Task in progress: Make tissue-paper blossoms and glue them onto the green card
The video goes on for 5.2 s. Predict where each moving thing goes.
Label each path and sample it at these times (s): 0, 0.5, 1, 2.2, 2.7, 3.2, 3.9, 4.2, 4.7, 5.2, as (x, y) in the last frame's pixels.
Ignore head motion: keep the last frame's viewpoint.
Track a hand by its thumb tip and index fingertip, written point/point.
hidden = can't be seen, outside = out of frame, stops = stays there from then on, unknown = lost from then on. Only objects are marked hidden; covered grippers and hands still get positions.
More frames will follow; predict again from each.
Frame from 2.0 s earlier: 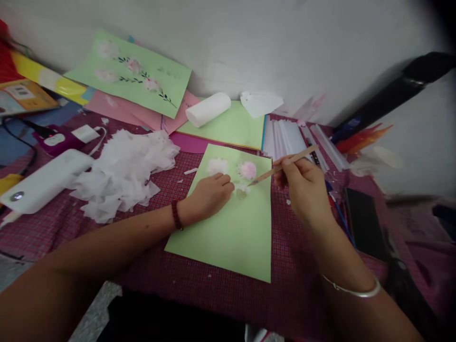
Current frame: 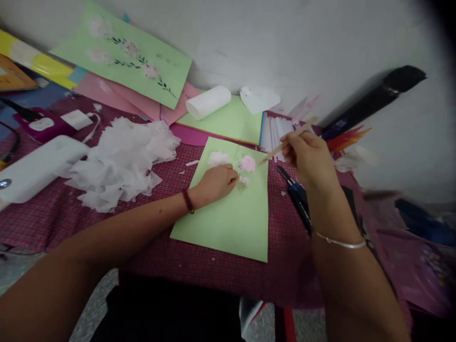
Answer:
pointed wooden stick: (288, 141) (278, 187) (275, 188) (280, 188) (282, 198) (255, 197) (281, 193) (287, 188) (267, 173) (265, 170)
small white tissue piece: hidden hidden hidden (214, 192) (230, 190) (244, 203) (235, 179) stops
left hand: (231, 180)/(236, 183) (158, 164)/(156, 169) (151, 170)/(154, 174) (212, 182)/(208, 187) (229, 193)/(225, 190) (252, 211)/(244, 202) (226, 178)/(221, 183) (225, 177)/(220, 184) (226, 179)/(224, 186) (227, 179)/(225, 185)
right hand: (286, 136)/(281, 143) (278, 183)/(275, 186) (274, 186)/(270, 187) (278, 184)/(274, 186) (275, 187)/(268, 195) (247, 199)/(253, 208) (277, 184)/(271, 192) (287, 185)/(280, 187) (265, 172)/(259, 177) (263, 170)/(257, 172)

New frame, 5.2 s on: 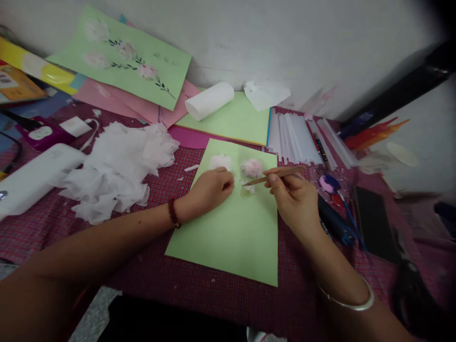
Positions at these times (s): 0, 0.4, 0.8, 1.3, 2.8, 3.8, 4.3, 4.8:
pointed wooden stick: (274, 177) (286, 173) (263, 157) (241, 158) (247, 145) (277, 177) (308, 180) (281, 196)
left hand: (230, 186)/(229, 192) (237, 192)/(233, 198) (239, 192)/(233, 196) (235, 190)/(237, 193) (233, 186)/(237, 191) (235, 186)/(236, 189) (200, 160)/(207, 162) (137, 185)/(146, 184)
right hand: (271, 176)/(264, 178) (286, 169)/(277, 171) (260, 155)/(255, 163) (238, 157)/(240, 165) (246, 138)/(245, 145) (281, 171)/(278, 173) (306, 178)/(305, 179) (274, 195)/(271, 197)

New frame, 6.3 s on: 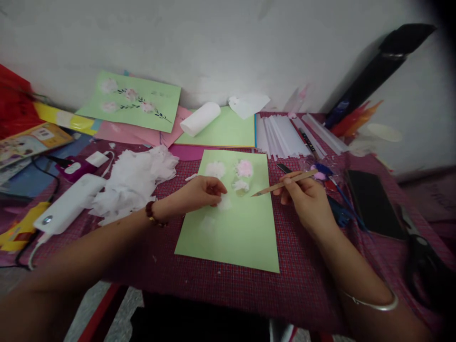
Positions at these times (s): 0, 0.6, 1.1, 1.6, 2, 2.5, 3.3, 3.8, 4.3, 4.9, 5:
small white tissue piece: (224, 202) (234, 194) (242, 188) (240, 185) (240, 185) hidden hidden hidden hidden hidden hidden
left hand: (222, 202)/(225, 196) (244, 187)/(251, 184) (235, 190)/(236, 191) (223, 224)/(220, 227) (210, 203)/(214, 205) (239, 182)/(240, 186) (244, 187)/(248, 191) (242, 181)/(242, 187) (241, 181)/(242, 188) (237, 169)/(249, 174) (223, 174)/(237, 177)
right hand: (283, 178)/(282, 182) (286, 180)/(284, 184) (278, 182)/(275, 183) (277, 180)/(275, 183) (288, 177)/(285, 182) (278, 179)/(276, 183) (275, 179)/(273, 182) (280, 177)/(278, 181) (282, 178)/(279, 181) (294, 178)/(293, 178) (290, 179)/(289, 179)

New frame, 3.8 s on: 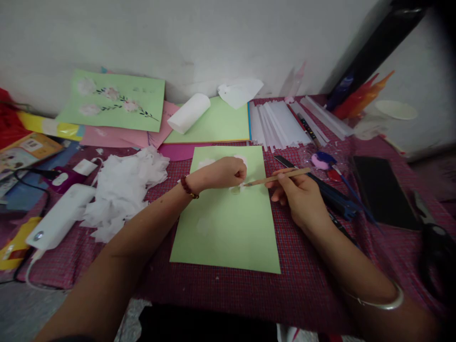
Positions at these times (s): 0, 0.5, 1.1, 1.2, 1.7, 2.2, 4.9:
pointed wooden stick: (276, 178) (278, 178) (289, 174) (284, 177) (275, 185) (277, 179) (270, 187)
small white tissue piece: (204, 226) (204, 226) (204, 226) (204, 226) (205, 221) (234, 190) hidden
left hand: (236, 179)/(237, 185) (236, 179)/(237, 186) (229, 167)/(243, 171) (214, 175)/(229, 175) (201, 225)/(199, 225) (229, 188)/(229, 191) (124, 204)/(128, 210)
right hand: (276, 172)/(275, 176) (279, 173)/(276, 177) (292, 171)/(290, 172) (287, 173)/(286, 174) (279, 179)/(276, 181) (279, 174)/(276, 176) (267, 186)/(267, 187)

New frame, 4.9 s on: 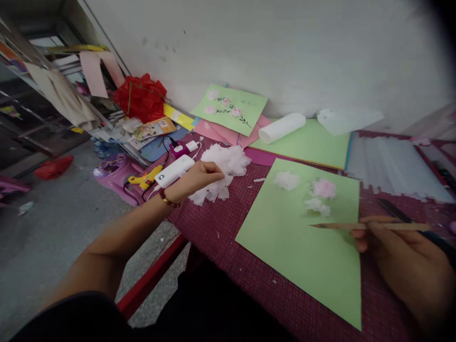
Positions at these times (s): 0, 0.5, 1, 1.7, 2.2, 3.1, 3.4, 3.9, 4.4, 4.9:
pointed wooden stick: (369, 226) (373, 226) (378, 226) (399, 228) (386, 225) (369, 218) (370, 217) (381, 227) (401, 233) (370, 227)
small white tissue piece: hidden hidden hidden (321, 201) (315, 201) (309, 199) (310, 197) (315, 202) (322, 210) (318, 203)
left hand: (223, 178)/(222, 183) (245, 183)/(245, 180) (227, 185)/(233, 185) (311, 197)/(310, 197) (302, 191)/(303, 194) (302, 193)/(304, 196) (298, 191)/(302, 194) (305, 196)/(308, 199) (314, 205)/(317, 212) (319, 193)/(317, 200)
right hand: (365, 224)/(363, 224) (373, 222)/(369, 222) (376, 222)/(370, 223) (406, 225)/(394, 225) (379, 224)/(371, 223) (373, 219)/(364, 217) (380, 217)/(371, 217) (381, 225)/(372, 224) (404, 231)/(393, 230) (366, 226)/(356, 225)

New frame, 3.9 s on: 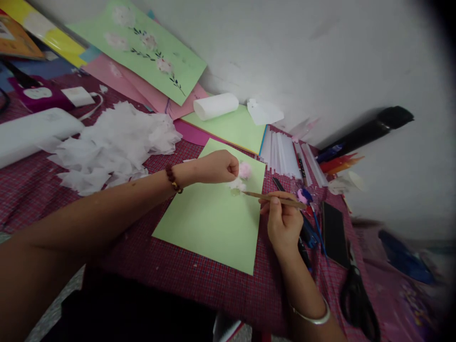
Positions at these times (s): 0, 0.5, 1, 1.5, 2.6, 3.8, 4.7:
pointed wooden stick: (274, 199) (283, 203) (268, 201) (270, 201) (275, 201) (271, 200) (272, 195)
small white tissue piece: (147, 182) (147, 182) (147, 182) (147, 182) (147, 182) (231, 179) (235, 183)
left hand: (229, 178)/(232, 181) (236, 186)/(237, 192) (241, 175)/(238, 181) (234, 176)/(231, 182) (146, 178)/(147, 180) (224, 182)/(232, 176) (230, 181)/(225, 185)
right hand: (274, 199)/(269, 198) (285, 202)/(279, 202) (266, 201)/(260, 200) (270, 200)/(264, 199) (272, 197)/(269, 198) (266, 199)/(261, 196) (268, 193)/(262, 193)

